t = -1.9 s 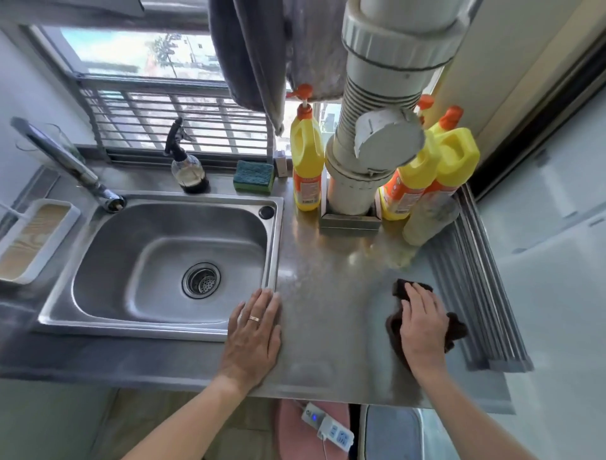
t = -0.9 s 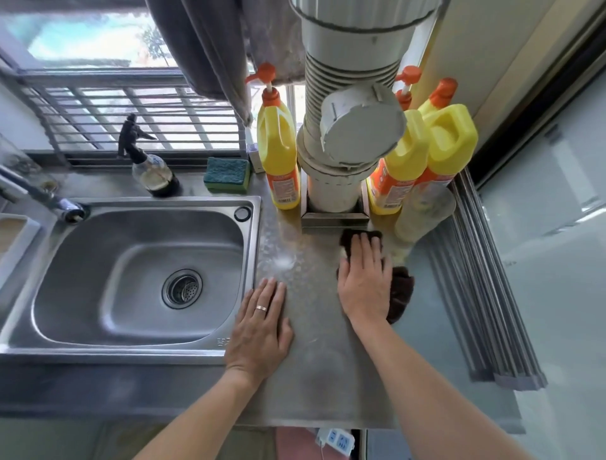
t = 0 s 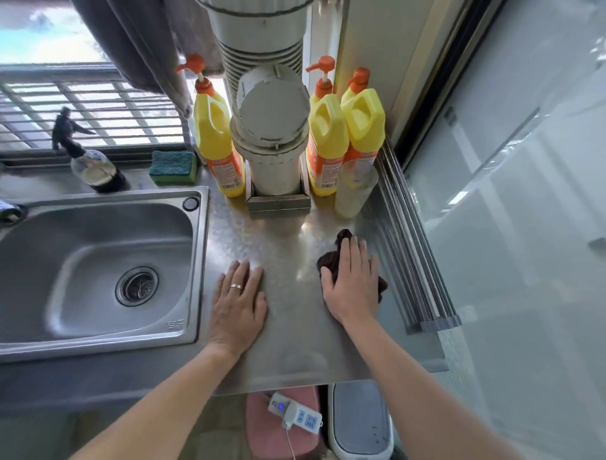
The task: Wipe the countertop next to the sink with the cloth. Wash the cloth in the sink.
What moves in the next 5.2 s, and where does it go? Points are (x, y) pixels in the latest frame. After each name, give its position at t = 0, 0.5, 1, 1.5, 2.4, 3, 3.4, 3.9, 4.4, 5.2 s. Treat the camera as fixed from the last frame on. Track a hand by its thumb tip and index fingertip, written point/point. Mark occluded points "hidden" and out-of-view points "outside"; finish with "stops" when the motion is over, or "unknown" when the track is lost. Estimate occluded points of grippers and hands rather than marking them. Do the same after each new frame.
dark brown cloth: (347, 267) (301, 337) (344, 273) (281, 267) (263, 258) (262, 269) (355, 275) (308, 348) (326, 334) (81, 258)
left hand: (259, 293)/(258, 269) (250, 300)/(250, 279) (247, 302)/(245, 273) (246, 299)/(242, 272) (237, 299)/(232, 274) (236, 298)/(233, 273) (234, 296)/(233, 276) (230, 313)/(234, 300) (246, 329)/(250, 311) (63, 295)/(65, 281)
right hand: (326, 267)/(349, 240) (291, 337)/(282, 310) (337, 253)/(353, 229) (266, 253)/(260, 227) (245, 251)/(231, 228) (237, 260)/(233, 238) (348, 259)/(349, 240) (309, 341)/(289, 316) (310, 314)/(310, 284) (62, 224)/(64, 223)

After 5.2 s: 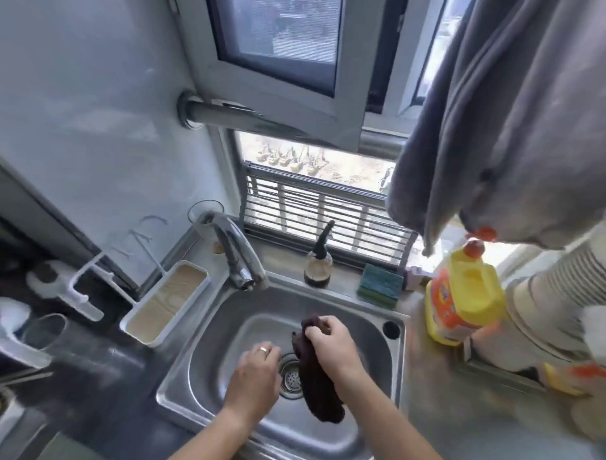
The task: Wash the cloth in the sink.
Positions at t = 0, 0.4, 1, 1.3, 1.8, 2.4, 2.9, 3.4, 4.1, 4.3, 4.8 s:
dark brown cloth: (317, 372) (288, 264) (298, 267) (292, 267) (294, 384) (274, 335) (273, 338) (273, 344) (281, 344) (286, 340) (277, 343)
left hand: (271, 386)/(279, 373) (252, 325)/(259, 308) (266, 331)/(271, 312) (255, 335)/(262, 317) (254, 306)/(255, 316) (248, 283)/(258, 292) (251, 286)/(258, 296) (256, 310)/(277, 336) (276, 314)/(286, 321) (267, 320)/(288, 331) (275, 333)/(286, 324)
right hand: (310, 330)/(309, 327) (285, 275)/(284, 263) (278, 268)/(275, 255) (268, 268)/(260, 267) (307, 360)/(297, 362) (286, 312)/(279, 315) (283, 314)/(278, 317) (282, 321)/(281, 316) (284, 324)/(291, 333) (300, 321)/(292, 327) (279, 325)/(284, 337)

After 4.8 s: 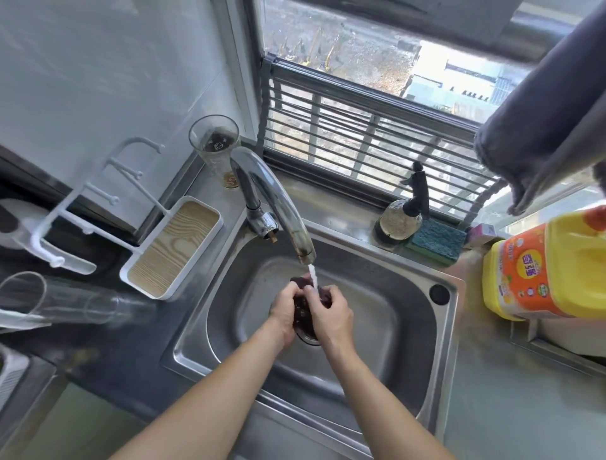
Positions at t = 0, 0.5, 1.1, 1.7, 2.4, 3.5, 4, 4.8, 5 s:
dark brown cloth: (307, 304) (301, 296) (314, 304) (311, 308) (305, 297) (317, 297) (311, 316) (306, 320) (313, 322)
left hand: (304, 291)/(316, 280) (287, 267)/(303, 290) (292, 300)/(305, 294) (313, 293)/(325, 303) (294, 282)/(318, 296) (301, 286)/(326, 300) (321, 291)/(325, 302) (309, 292)/(318, 299) (319, 295)/(316, 307)
right hand: (310, 285)/(315, 298) (294, 298)/(302, 302) (335, 282)/(329, 286) (320, 273)/(320, 296) (296, 294)/(304, 283) (303, 287)/(314, 295) (326, 281)/(319, 301) (315, 286)/(307, 297) (328, 289)/(314, 302)

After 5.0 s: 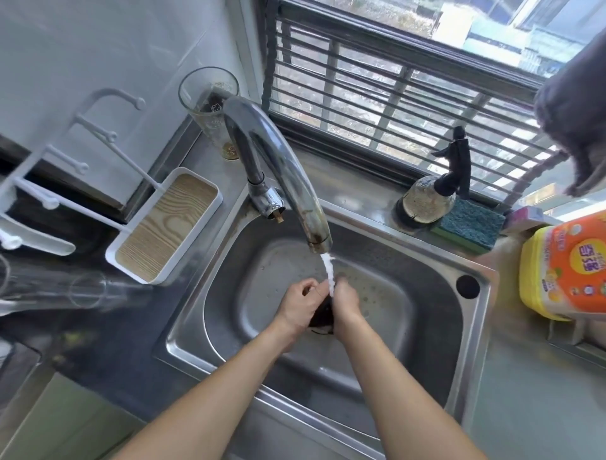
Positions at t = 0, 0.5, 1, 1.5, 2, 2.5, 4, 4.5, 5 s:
dark brown cloth: (322, 312) (313, 313) (310, 307) (318, 307) (307, 297) (315, 296) (317, 286) (319, 294) (317, 300)
left hand: (329, 283)/(326, 297) (314, 276)/(329, 289) (281, 274)/(297, 289) (314, 282)/(329, 295) (307, 269)/(326, 288) (302, 269)/(311, 282) (301, 264)/(326, 280) (295, 282)/(294, 284) (316, 277)/(329, 290)
right hand: (340, 276)/(323, 290) (327, 274)/(320, 286) (327, 285)/(313, 288) (334, 276)/(324, 287) (303, 297)/(304, 284) (297, 290)/(307, 290) (318, 275)/(321, 279) (351, 284)/(336, 282) (328, 267)/(325, 285)

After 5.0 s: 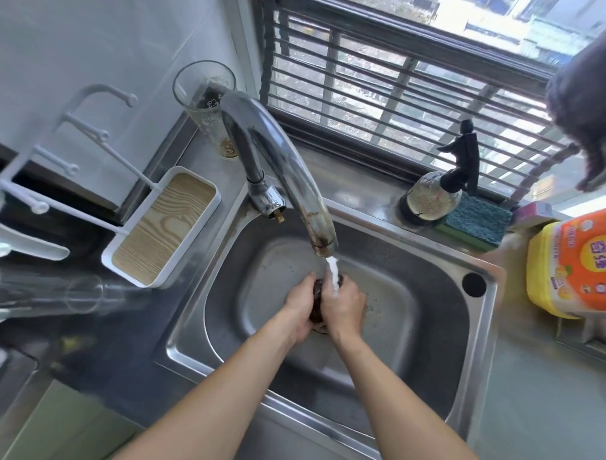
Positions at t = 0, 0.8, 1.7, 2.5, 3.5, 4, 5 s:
dark brown cloth: (319, 300) (320, 305) (326, 310) (323, 309) (317, 304) (329, 293) (324, 301)
left hand: (318, 277)/(331, 289) (320, 275)/(335, 287) (328, 279)/(339, 293) (329, 278)/(338, 289) (316, 286)/(316, 300) (322, 269)/(335, 289) (317, 271)/(332, 281)
right hand: (330, 266)/(327, 285) (332, 269)/(329, 282) (344, 266)/(328, 286) (339, 261)/(326, 279) (350, 282)/(342, 271) (329, 269)/(333, 293) (328, 271)/(327, 287)

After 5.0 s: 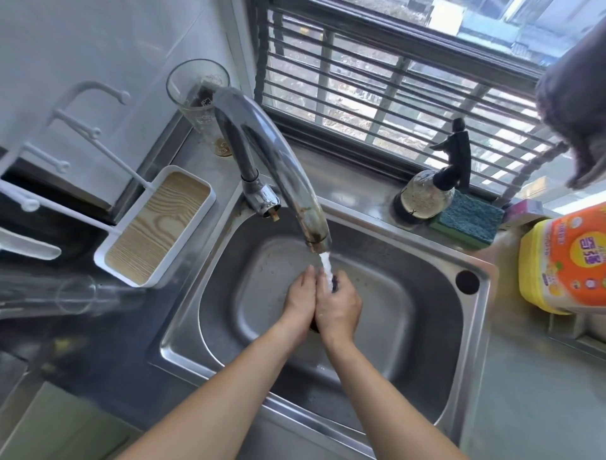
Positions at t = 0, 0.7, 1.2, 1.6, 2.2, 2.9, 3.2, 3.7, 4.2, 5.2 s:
dark brown cloth: (320, 300) (313, 290) (318, 307) (312, 291) (320, 310) (318, 310) (321, 302) (320, 291) (318, 310) (316, 295)
left hand: (313, 270)/(327, 280) (303, 264)/(315, 279) (322, 278)/(332, 290) (301, 271)/(300, 277) (323, 281)/(332, 300) (324, 274)/(337, 287) (317, 271)/(326, 285) (318, 272)/(334, 287) (319, 272)/(330, 287) (302, 270)/(319, 275)
right hand: (324, 270)/(323, 286) (332, 267)/(329, 273) (328, 271)/(322, 285) (332, 279)/(329, 273) (335, 271)/(322, 288) (332, 262)/(325, 283) (341, 269)/(327, 285) (325, 270)/(327, 283) (327, 271)/(323, 290) (325, 271)/(315, 277)

